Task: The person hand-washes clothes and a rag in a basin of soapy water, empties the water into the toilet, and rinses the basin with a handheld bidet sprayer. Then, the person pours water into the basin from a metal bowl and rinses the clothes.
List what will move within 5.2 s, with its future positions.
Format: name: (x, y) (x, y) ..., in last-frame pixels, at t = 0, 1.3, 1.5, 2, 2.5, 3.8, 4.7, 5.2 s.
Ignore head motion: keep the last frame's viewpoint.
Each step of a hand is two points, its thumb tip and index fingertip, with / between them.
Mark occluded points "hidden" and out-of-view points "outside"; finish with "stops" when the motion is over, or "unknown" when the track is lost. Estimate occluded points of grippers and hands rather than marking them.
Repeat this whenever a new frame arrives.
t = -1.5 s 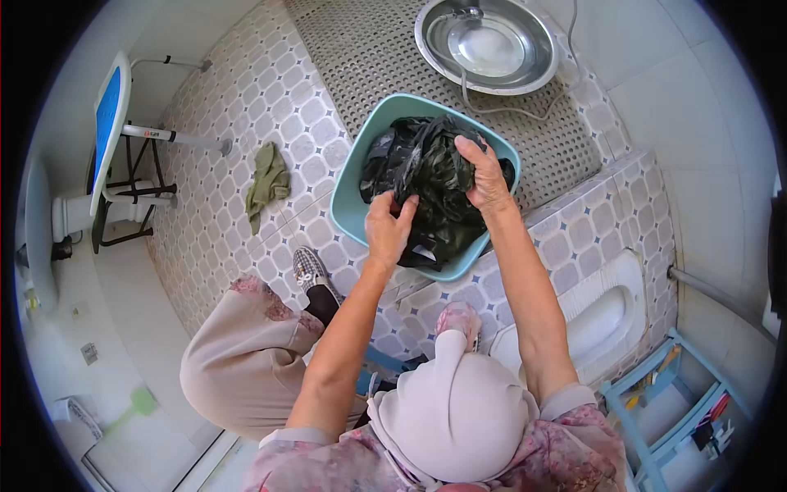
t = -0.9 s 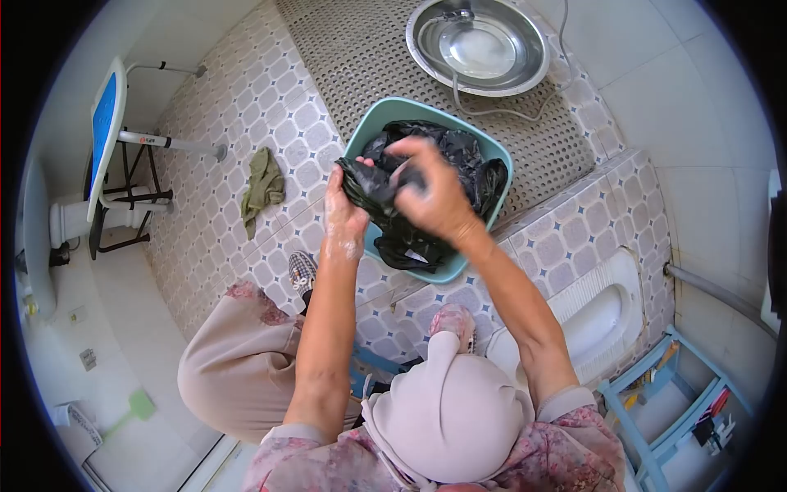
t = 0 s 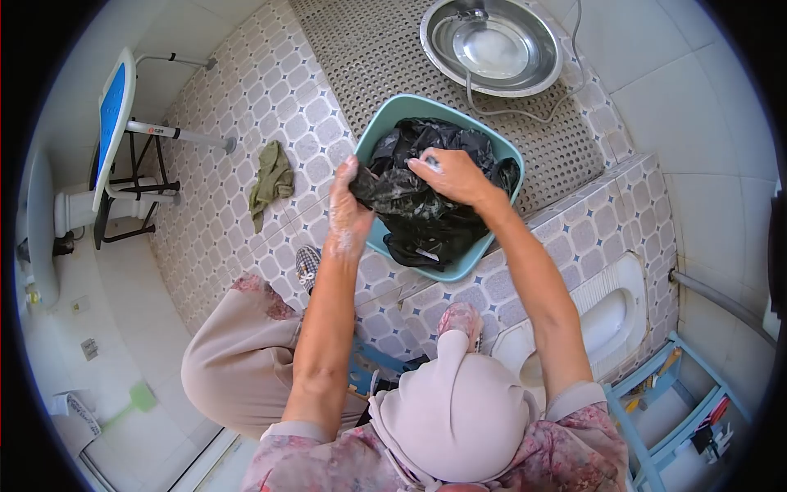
dark wet clothes: (428, 203) (447, 188) (442, 185) (436, 202) (440, 188) (430, 205) (420, 188) (429, 191)
left hand: (353, 160)/(357, 160) (392, 178)/(406, 176) (382, 174)/(383, 187) (356, 150)/(375, 169) (430, 205)/(416, 205) (369, 178)/(378, 181) (381, 173)/(378, 142) (385, 173)/(387, 149)
right hand: (414, 166)/(427, 168) (385, 169)/(394, 168) (370, 201)/(379, 197) (393, 176)/(396, 154) (433, 135)/(435, 147) (392, 138)/(404, 149) (440, 167)/(434, 149) (457, 144)/(457, 137)

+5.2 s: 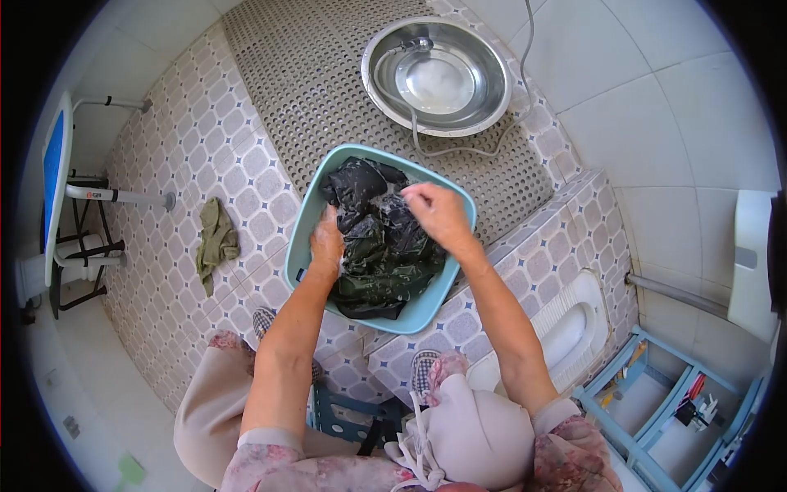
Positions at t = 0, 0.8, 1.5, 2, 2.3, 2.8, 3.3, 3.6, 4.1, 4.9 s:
dark wet clothes: (379, 241) (382, 243) (374, 233) (369, 252) (377, 251) (382, 249) (369, 265) (377, 245) (375, 246) (376, 236)
left hand: (332, 227)/(331, 202) (333, 224)/(330, 208) (339, 241)/(359, 212) (364, 289)/(358, 256) (373, 262)/(373, 241) (387, 254)/(344, 210) (357, 278)/(359, 229) (370, 325)/(381, 279) (362, 216)/(346, 220) (365, 222)/(353, 192)
right hand: (408, 201)/(407, 192) (460, 175)/(455, 173) (443, 183)/(428, 170) (376, 272)/(391, 240) (407, 250)/(407, 239) (391, 202)/(396, 178) (385, 269)/(378, 241) (380, 286)/(389, 253) (392, 227)/(393, 223) (419, 191)/(403, 190)

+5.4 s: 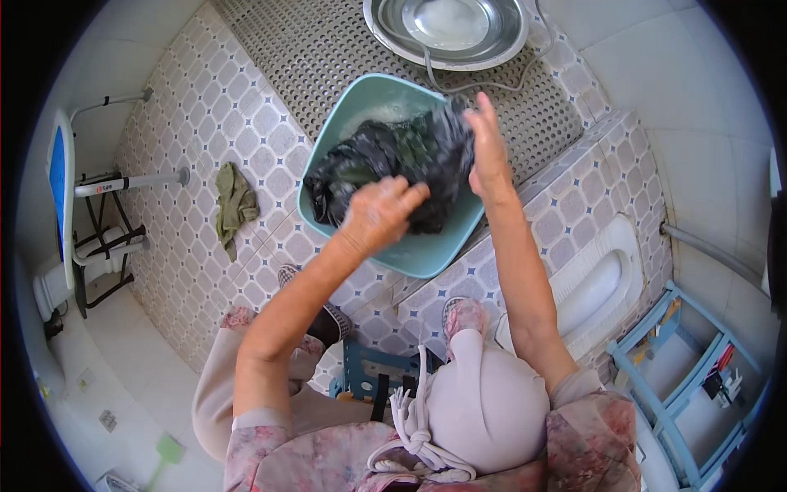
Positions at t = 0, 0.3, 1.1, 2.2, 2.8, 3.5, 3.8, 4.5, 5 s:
dark wet clothes: (397, 164) (389, 179) (400, 186) (397, 165) (392, 169) (381, 172) (385, 177) (397, 191) (401, 184)
left hand: (401, 219)/(423, 191) (396, 236)/(388, 183) (382, 175)/(365, 160) (388, 197)/(397, 170) (377, 225)/(380, 181) (394, 242)/(387, 195) (398, 224)/(398, 208) (331, 176)/(357, 168) (353, 178)/(374, 164)
right hand: (474, 107)/(465, 95) (398, 194)/(407, 158) (398, 134)/(403, 140) (441, 135)/(450, 125) (398, 202)/(398, 178) (397, 138)/(400, 115) (391, 142)/(400, 117) (327, 249)/(327, 223) (354, 219)/(355, 205)

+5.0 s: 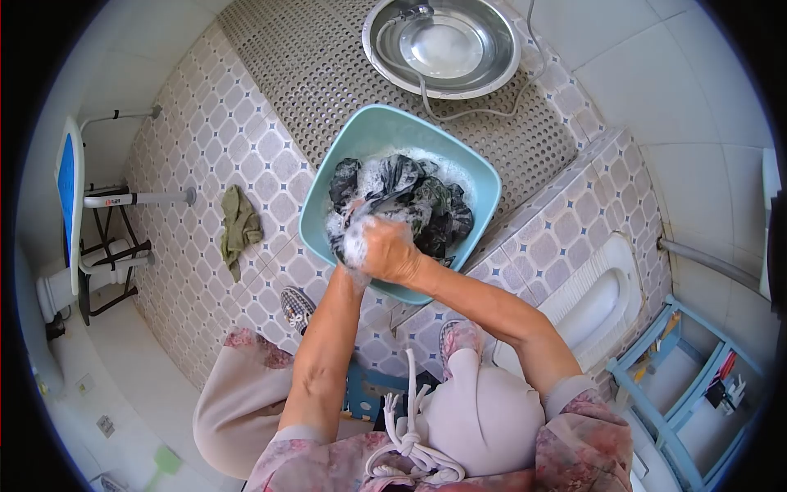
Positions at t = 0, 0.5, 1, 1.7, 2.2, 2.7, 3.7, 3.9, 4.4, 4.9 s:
chrome handheld bidet sprayer: (414, 11) (414, 11) (414, 11) (414, 11) (414, 11) (410, 4) (407, 4) (407, 4) (393, 10) (383, 9)
left hand: (353, 205)/(373, 192) (368, 202)/(331, 194) (372, 201)/(361, 173) (372, 200)/(359, 174) (378, 212)/(359, 183) stops
right hand: (352, 245)/(354, 232) (385, 182)/(397, 167) (436, 151)/(431, 156) (441, 138)/(436, 141) (407, 95)/(397, 99) (403, 94)/(398, 106) (446, 102)/(454, 110) (391, 55)/(390, 68) (370, 31)/(373, 37) (386, 8)/(382, 21)

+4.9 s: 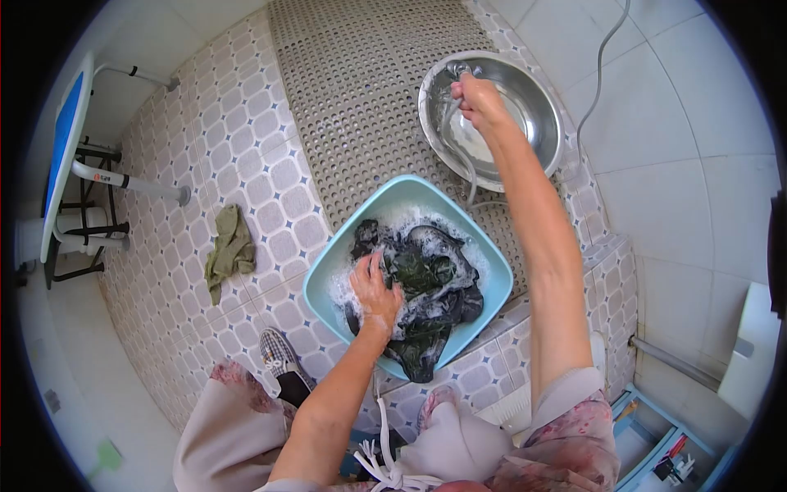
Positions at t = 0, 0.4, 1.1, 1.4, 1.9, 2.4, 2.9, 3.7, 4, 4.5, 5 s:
dark wet clothes: (421, 290) (418, 291) (440, 304) (440, 304) (440, 304) (440, 304) (416, 308) (421, 303) (407, 306) (401, 300) (417, 308)
chrome handheld bidet sprayer: (460, 76) (440, 232) (446, 375) (450, 386) (466, 372) (445, 406) (498, 330) (508, 300) (491, 312) (507, 321) (546, 308)
left hand: (391, 285)/(379, 251) (393, 280)/(376, 251) (420, 261)/(417, 251) (405, 249)/(404, 234) (432, 284)/(431, 287) (434, 281)/(436, 285) (418, 281)/(402, 222) (389, 274)/(395, 248) (430, 343)/(432, 299) (451, 284)/(465, 242) (447, 278)/(440, 265)
right hand: (461, 74)/(451, 86) (485, 240)/(480, 254) (460, 380)/(465, 377) (455, 391)/(462, 385) (468, 380)/(474, 374) (456, 406)/(462, 394) (512, 363)/(510, 348) (530, 350)/(513, 332) (518, 358)/(509, 337) (544, 347)/(538, 336) (576, 347)/(557, 339)

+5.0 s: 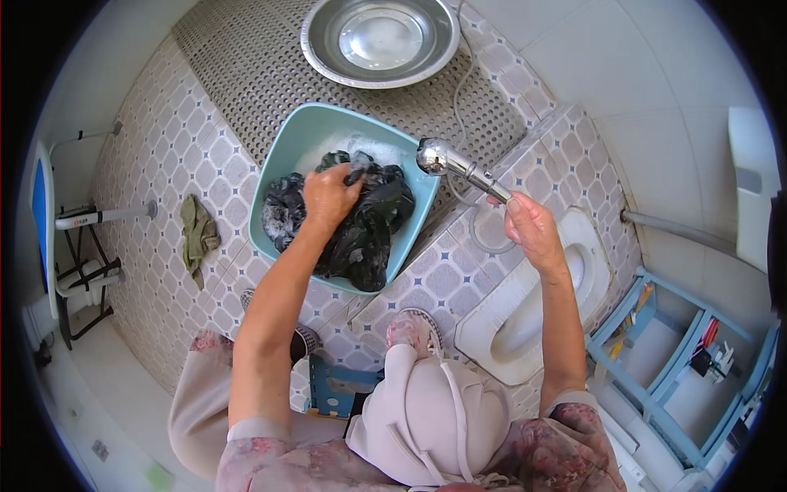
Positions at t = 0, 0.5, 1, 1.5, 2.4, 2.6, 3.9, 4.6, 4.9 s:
dark wet clothes: (348, 218) (346, 211) (335, 212) (335, 217) (353, 215) (351, 217) (342, 200) (326, 208) (330, 208)
chrome handheld bidet sprayer: (460, 169) (460, 162) (389, 229) (465, 203) (573, 193) stops
left hand: (363, 177)/(354, 168) (350, 173)/(332, 151) (399, 185)/(380, 165) (402, 201)/(397, 168) (358, 180)/(325, 129) (356, 178)/(342, 153) (325, 174)/(308, 169) (361, 280)/(354, 232) (338, 254)/(317, 194)
right hand: (512, 201)/(490, 201) (529, 185)/(514, 182) (442, 232)/(438, 221) (517, 211)/(510, 208) (568, 223)/(572, 218) (521, 210)/(518, 198) (351, 167)/(359, 174) (318, 186)/(330, 159) (327, 237)/(336, 204)

